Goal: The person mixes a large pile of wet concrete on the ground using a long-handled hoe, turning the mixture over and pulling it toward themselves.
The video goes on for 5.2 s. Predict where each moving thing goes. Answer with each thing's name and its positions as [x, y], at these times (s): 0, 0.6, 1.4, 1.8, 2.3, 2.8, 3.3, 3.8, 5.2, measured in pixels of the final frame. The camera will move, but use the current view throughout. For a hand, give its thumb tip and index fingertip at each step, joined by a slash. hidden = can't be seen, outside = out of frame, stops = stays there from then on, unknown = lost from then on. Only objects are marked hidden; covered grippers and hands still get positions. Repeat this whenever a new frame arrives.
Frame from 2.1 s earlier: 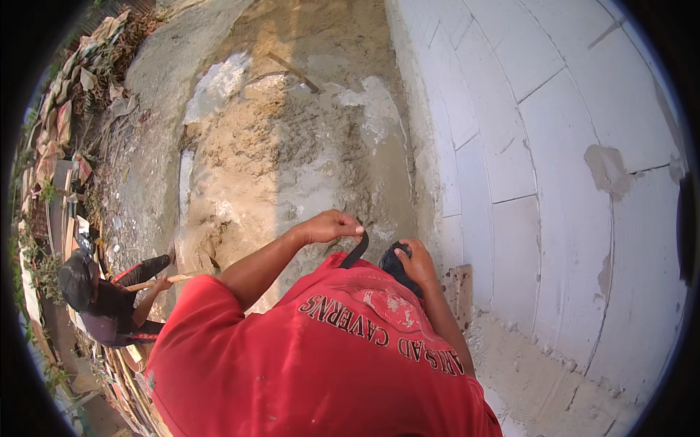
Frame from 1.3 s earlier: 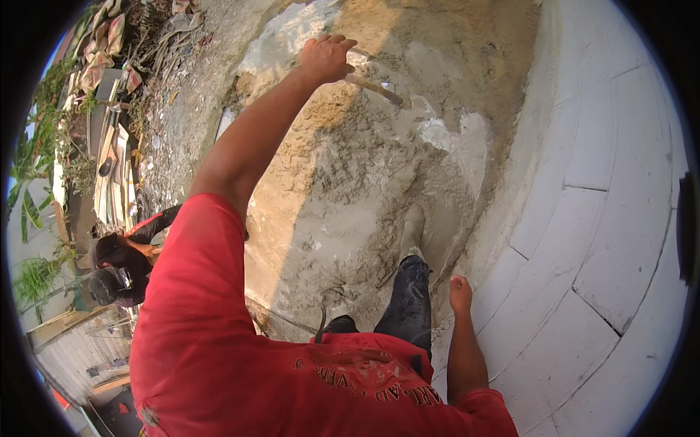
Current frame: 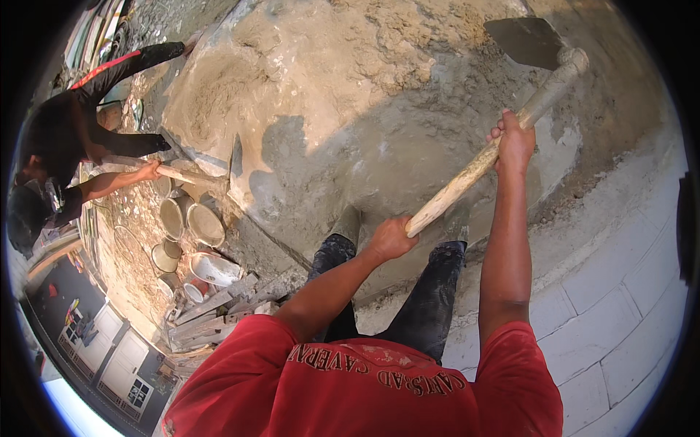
long wooden-handled hoe: [506, 138] [466, 189] [546, 211] [506, 169] [545, 196] [532, 174] [425, 180] [497, 208] [477, 242]
left hand: [417, 234]/[412, 223] [394, 308]/[390, 298] [441, 313]/[433, 302] [458, 240]/[450, 236] [457, 266]/[448, 256] [522, 217]/[517, 215] [379, 246]/[372, 245] [410, 283]/[405, 271] [420, 266]/[418, 257]
right hand: [506, 111]/[506, 115] [446, 186]/[456, 184] [523, 216]/[527, 211] [502, 156]/[505, 162] [538, 192]/[537, 192] [531, 163]/[538, 168] [410, 173]/[423, 177] [474, 206]/[474, 207] [484, 235]/[485, 240]

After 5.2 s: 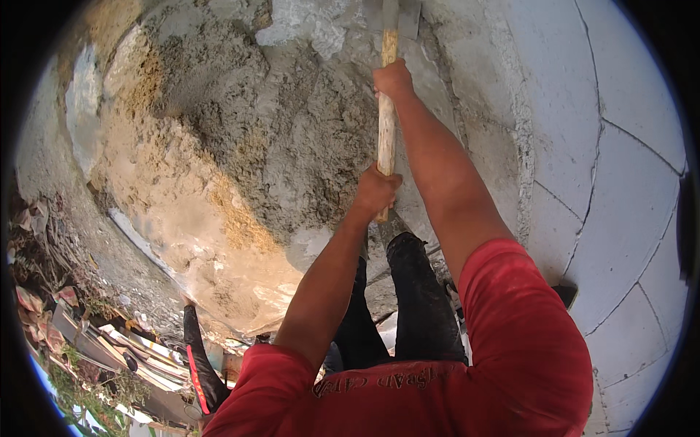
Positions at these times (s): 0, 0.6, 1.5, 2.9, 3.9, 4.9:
long wooden-handled hoe: [388, 82] [304, 235] [321, 248] [189, 160] [271, 18] outside
left hand: [397, 184]/[388, 179] [337, 363]/[327, 358] [374, 358]/[365, 356] [292, 179]/[295, 180] [286, 52]/[286, 57] [321, 19]/[323, 24]
right hand: [377, 73]/[391, 68] [291, 280]/[301, 272] [311, 282]/[318, 278] [189, 167]/[193, 155] [275, 10]/[279, 11] outside

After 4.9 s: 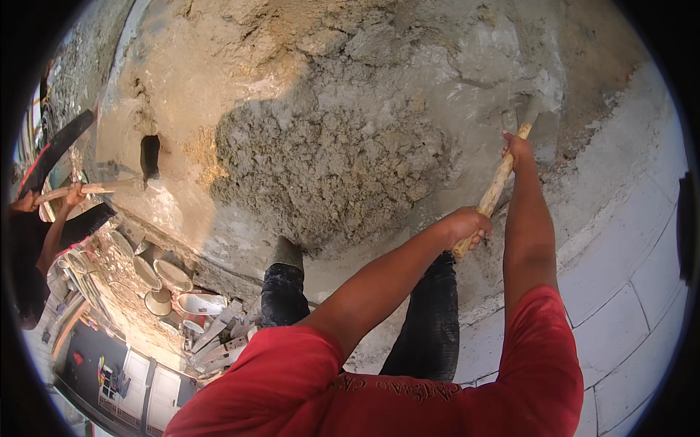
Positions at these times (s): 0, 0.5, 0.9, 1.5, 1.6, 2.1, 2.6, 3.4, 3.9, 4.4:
long wooden-handled hoe: [507, 163] [275, 204] [220, 250] [465, 201] [418, 216] [205, 263] [429, 229] [257, 274] [562, 193] hidden
left hand: [492, 229]/[487, 226] [246, 293]/[243, 289] [183, 363]/[179, 349] [432, 269]/[428, 264] [388, 289]/[385, 284] [169, 356]/[173, 341] [382, 312]/[380, 303] [168, 363]/[165, 344] [484, 330]/[473, 307] [575, 246]/[554, 212]
right hand: [503, 130]/[507, 139] [289, 161]/[291, 165] [203, 249]/[208, 252] [468, 172]/[466, 176] [425, 183]/[424, 186] [206, 230]/[211, 230] [432, 193]/[434, 201] [243, 246]/[248, 248] [550, 159]/[553, 167] unknown

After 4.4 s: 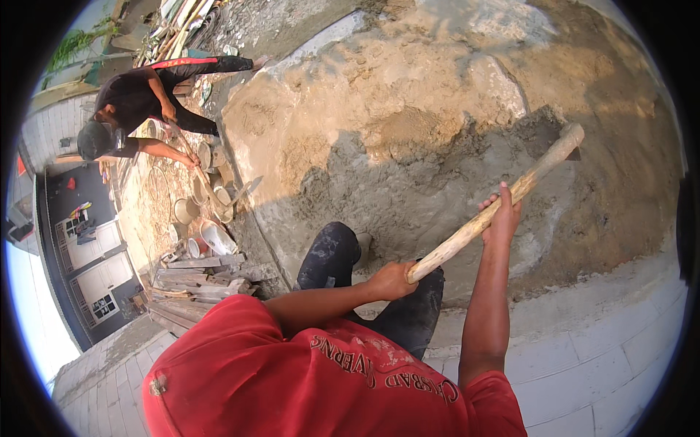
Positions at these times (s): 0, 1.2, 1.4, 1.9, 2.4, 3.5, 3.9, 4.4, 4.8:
long wooden-handled hoe: [507, 199] [411, 172] [408, 215] [366, 117] [388, 243] [517, 265] [396, 230] [309, 208] [446, 271]
left hand: [417, 283]/[418, 269] [400, 250]/[399, 248] [377, 305]/[377, 301] [374, 215]/[371, 217] [317, 318]/[323, 309] [468, 301]/[465, 296] [352, 260]/[350, 257] [235, 258]/[236, 252] [398, 304]/[395, 299]
right hand: [504, 182]/[504, 186] [407, 158]/[415, 160] [399, 218]/[405, 219] [355, 111]/[368, 108] [374, 239]/[382, 241] [523, 249]/[522, 251] [407, 216]/[407, 218] [295, 206]/[296, 210] [455, 259]/[453, 263]

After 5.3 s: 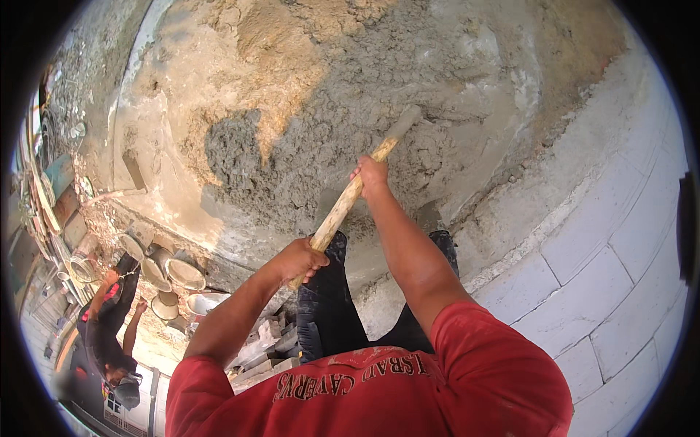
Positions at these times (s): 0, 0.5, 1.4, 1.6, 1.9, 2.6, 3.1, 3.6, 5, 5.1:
long wooden-handled hoe: [362, 181] [335, 181] [268, 188] [361, 37] outside outside [412, 42] outside [281, 50] [251, 77]
left hand: [331, 263]/[324, 259] [295, 308]/[297, 292] [259, 338]/[253, 325] [340, 267]/[329, 261] [402, 52]/[390, 49] [370, 70]/[359, 69] [464, 221]/[446, 213] [459, 66]/[446, 71] [200, 203]/[201, 193] [178, 253]/[177, 240]
right hand: [362, 159]/[364, 164] [325, 170]/[332, 169] [243, 205]/[252, 211] [304, 79]/[317, 78] outside outside [403, 51]/[408, 51] outside [269, 56]/[293, 57] [234, 81]/[254, 79]

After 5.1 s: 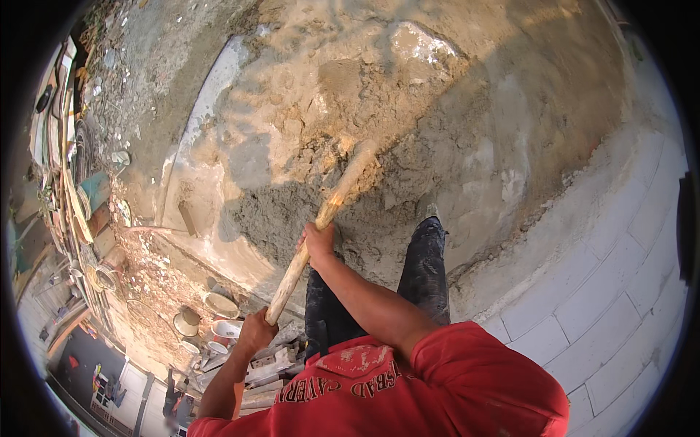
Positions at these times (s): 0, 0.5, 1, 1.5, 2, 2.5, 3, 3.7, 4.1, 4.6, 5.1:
long wooden-handled hoe: [324, 220] [478, 52] [363, 142] [376, 177] [580, 209] [568, 182] [544, 140] [589, 218] [591, 191] [568, 132] [474, 189]
left hand: [281, 320]/[277, 311] [451, 120]/[443, 113] [303, 200]/[305, 196] [315, 298]/[302, 282] [366, 299]/[364, 305] [438, 300]/[433, 298] [478, 312]/[480, 311] [494, 320]/[485, 312] [558, 282]/[547, 274] [571, 172]/[565, 172] [450, 248]/[442, 243]
right hand: [312, 219]/[323, 216] [467, 45]/[468, 50] [359, 131]/[359, 134] [354, 178]/[363, 171] [580, 218]/[579, 216] [564, 188]/[569, 186] [560, 154]/[563, 142] [592, 229]/[594, 233] [584, 186]/[585, 192] [557, 115]/[556, 121] [466, 177]/[470, 180]

